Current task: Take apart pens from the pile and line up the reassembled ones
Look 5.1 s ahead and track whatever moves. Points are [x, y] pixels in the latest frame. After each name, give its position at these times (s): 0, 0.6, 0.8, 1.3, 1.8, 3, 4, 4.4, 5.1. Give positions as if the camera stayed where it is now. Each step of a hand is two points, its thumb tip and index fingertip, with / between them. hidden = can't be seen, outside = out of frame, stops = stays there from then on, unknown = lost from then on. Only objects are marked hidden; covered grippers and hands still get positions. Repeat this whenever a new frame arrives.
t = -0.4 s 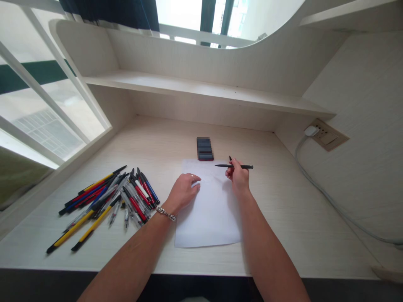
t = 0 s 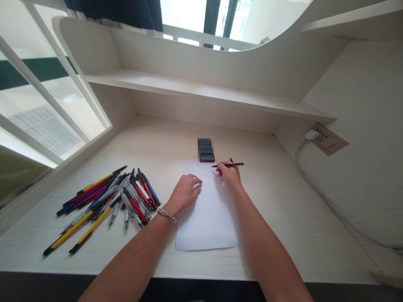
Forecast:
black pen: [228, 165] [226, 166] [226, 166] [230, 168] [227, 177] [214, 185] [238, 170] stops
right hand: [218, 164]/[219, 165] [217, 167]/[217, 169] [217, 166]/[218, 168] [222, 161]/[222, 159] [242, 160]/[231, 174] [218, 186]/[213, 186] [240, 173]/[239, 173] [239, 173]/[237, 173] [207, 188]/[205, 188]

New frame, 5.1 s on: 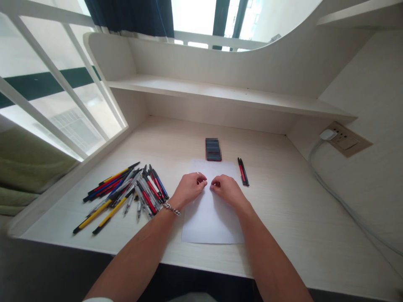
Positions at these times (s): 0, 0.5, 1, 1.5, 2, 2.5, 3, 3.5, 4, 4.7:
yellow pen barrel: [115, 175] [115, 175] [120, 172] [126, 161] [206, 187] [209, 190] [208, 190] [212, 191] [210, 190] [209, 194]
black pen tip section: [133, 165] [133, 165] [134, 165] [139, 152] [209, 173] [209, 172] [209, 172] [208, 171] [213, 168] [215, 175]
left hand: [207, 182]/[209, 181] [151, 174]/[151, 174] [125, 173]/[122, 174] [132, 161]/[130, 160] [208, 181]/[207, 181] [210, 182]/[209, 183] [204, 183]/[205, 185] [204, 183]/[205, 186] [217, 180]/[214, 183] [219, 182]/[215, 186]
right hand: [213, 186]/[211, 185] [212, 187]/[212, 187] [212, 186]/[211, 187] [212, 186]/[210, 186] [222, 180]/[221, 178] [220, 180]/[219, 179] [217, 178]/[214, 179] [207, 173]/[212, 175] [214, 168]/[211, 169] [215, 166]/[214, 171]

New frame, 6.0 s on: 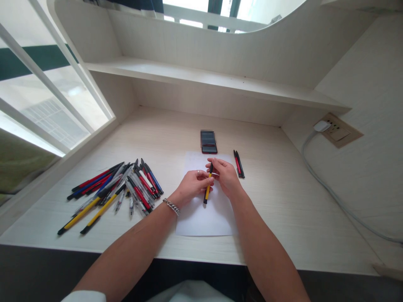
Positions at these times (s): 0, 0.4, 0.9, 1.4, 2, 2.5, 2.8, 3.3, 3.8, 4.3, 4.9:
yellow pen barrel: [208, 190] [207, 190] [207, 191] [207, 190] [207, 190] [205, 191] [204, 190] [198, 187] [201, 189] stops
black pen tip section: [211, 168] [211, 167] [211, 166] [212, 166] [211, 166] [214, 165] [224, 154] [205, 167] stops
thin ink refill: hidden hidden hidden hidden hidden hidden [212, 167] [202, 164] [206, 164] stops
left hand: [217, 179]/[213, 180] [216, 178]/[213, 181] [216, 178]/[213, 181] [216, 179]/[213, 181] [216, 179]/[214, 178] [215, 180]/[214, 178] [212, 180]/[212, 178] [203, 175]/[204, 172] [207, 178]/[207, 175] stops
right hand: [212, 159]/[209, 161] [213, 160]/[208, 162] [212, 160]/[209, 162] [212, 160]/[208, 162] [210, 162]/[210, 162] [215, 160]/[214, 158] [222, 151]/[222, 150] [204, 165]/[205, 167] [207, 161]/[207, 160] [214, 162]/[213, 161] [212, 161]/[209, 162]

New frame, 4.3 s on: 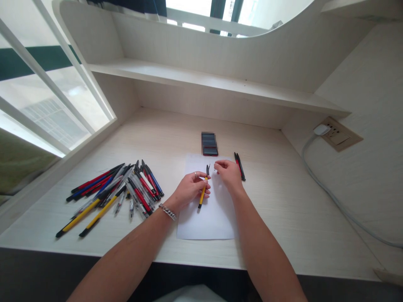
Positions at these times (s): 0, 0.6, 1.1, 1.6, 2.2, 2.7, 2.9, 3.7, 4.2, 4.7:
thin ink refill: [209, 169] [208, 167] [211, 168] [216, 175] [214, 176] hidden hidden hidden hidden [219, 176]
left hand: [210, 182]/[210, 179] [211, 180]/[209, 177] [213, 181]/[211, 178] [213, 182]/[211, 180] [213, 181]/[210, 179] [208, 176]/[205, 172] [206, 175]/[204, 174] [208, 175]/[206, 173] [207, 175]/[207, 171] [209, 175]/[208, 176]
right hand: [215, 164]/[215, 163] [213, 163]/[210, 164] [210, 166]/[207, 167] [215, 164]/[214, 166] [213, 165]/[212, 167] [206, 168]/[204, 173] [205, 169]/[204, 173] [206, 172]/[206, 171] [206, 175]/[205, 171] [217, 169]/[217, 171]

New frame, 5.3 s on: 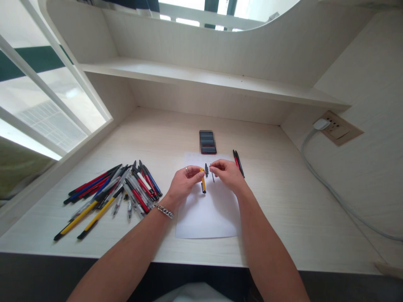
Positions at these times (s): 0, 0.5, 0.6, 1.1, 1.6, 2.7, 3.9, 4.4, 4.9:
yellow pen barrel: [203, 181] [209, 176] [217, 170] [223, 173] [223, 174] [210, 170] [202, 173] stops
left hand: [205, 173]/[203, 171] [205, 172]/[202, 167] [205, 171]/[203, 169] [204, 172]/[203, 172] [194, 162]/[198, 168] [206, 172]/[206, 169] stops
right hand: [210, 168]/[210, 169] [208, 173]/[209, 171] [216, 167]/[216, 165] [223, 170]/[221, 170] [229, 166]/[227, 167] [210, 166]/[209, 168] [217, 169]/[215, 170] [218, 170]/[216, 169] [219, 167]/[216, 168]

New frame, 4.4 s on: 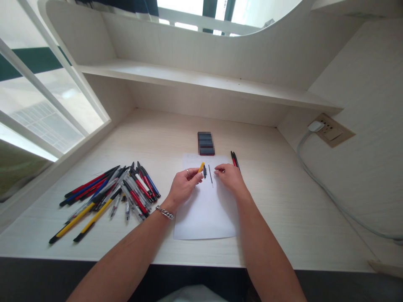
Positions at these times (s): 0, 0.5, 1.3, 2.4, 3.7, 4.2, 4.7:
thin ink refill: [210, 174] [210, 174] [210, 174] [213, 169] [211, 160] [205, 158] [203, 159]
right hand: [216, 171]/[214, 170] [217, 168]/[214, 169] [208, 168]/[206, 167] [218, 171]/[217, 172] [210, 163]/[208, 166] [210, 169]/[208, 168] [208, 169]/[208, 169]

